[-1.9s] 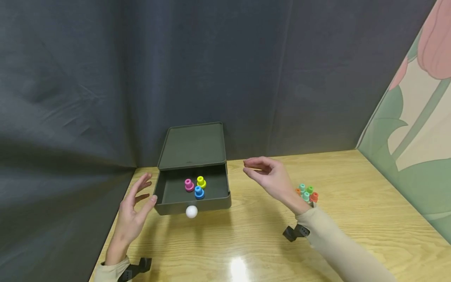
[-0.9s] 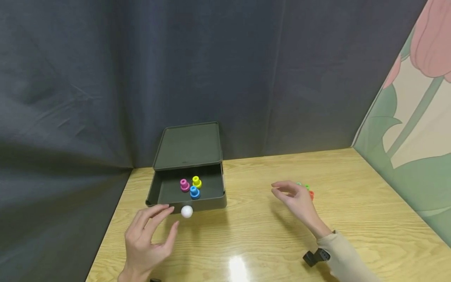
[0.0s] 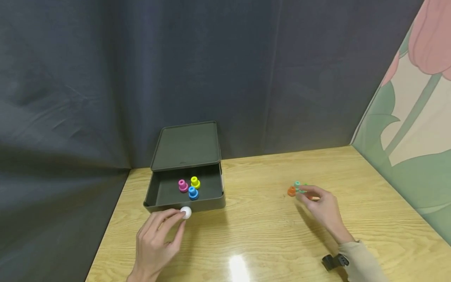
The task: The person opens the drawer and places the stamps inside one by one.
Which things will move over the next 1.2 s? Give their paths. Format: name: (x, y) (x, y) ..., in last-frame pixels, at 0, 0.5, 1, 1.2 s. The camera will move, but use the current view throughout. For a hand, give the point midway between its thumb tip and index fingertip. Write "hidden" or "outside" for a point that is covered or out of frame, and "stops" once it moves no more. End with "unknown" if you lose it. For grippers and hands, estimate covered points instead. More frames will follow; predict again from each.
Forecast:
left hand: (189, 217) (190, 214) (190, 207) (189, 204)

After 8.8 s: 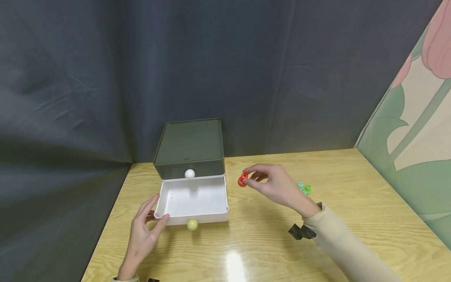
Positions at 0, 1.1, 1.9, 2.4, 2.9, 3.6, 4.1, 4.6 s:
red stamp: (243, 180) (207, 191) (193, 198) (190, 199) (185, 199) stops
right hand: (249, 179) (214, 190) (195, 196) (192, 197) (188, 199) (191, 197) (209, 192) (237, 185)

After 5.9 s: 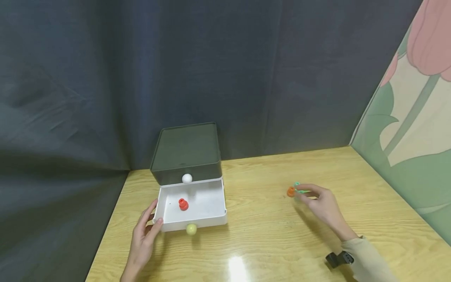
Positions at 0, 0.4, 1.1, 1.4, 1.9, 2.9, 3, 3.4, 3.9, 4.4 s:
teal stamp: (299, 195) (299, 195) (298, 196) (298, 195) (301, 194) (288, 186) (283, 185) (263, 184) (238, 187) (219, 186)
right hand: (301, 191) (305, 193) (304, 195) (305, 195) (307, 192) (293, 183) (289, 183) (270, 181) (244, 184) (224, 184)

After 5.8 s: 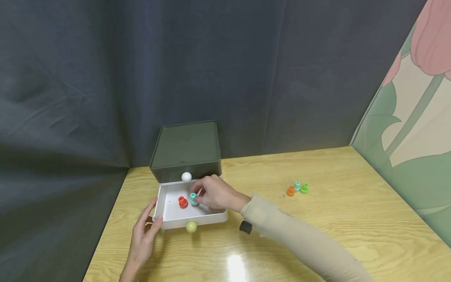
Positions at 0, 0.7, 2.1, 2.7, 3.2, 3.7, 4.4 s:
white drawer with yellow-green knob: (191, 204) (191, 204) (191, 204) (191, 204) (191, 203) (191, 201) (191, 195)
left hand: (164, 206) (164, 207) (164, 208) (193, 226) (197, 227) (196, 222) (197, 209)
right hand: (197, 198) (197, 200) (241, 180) (278, 187) (289, 192) (293, 193) (297, 193)

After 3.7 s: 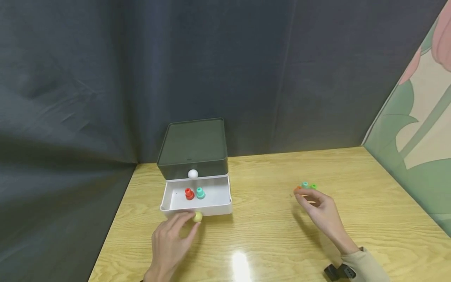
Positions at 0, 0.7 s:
left hand: (202, 219) (203, 207)

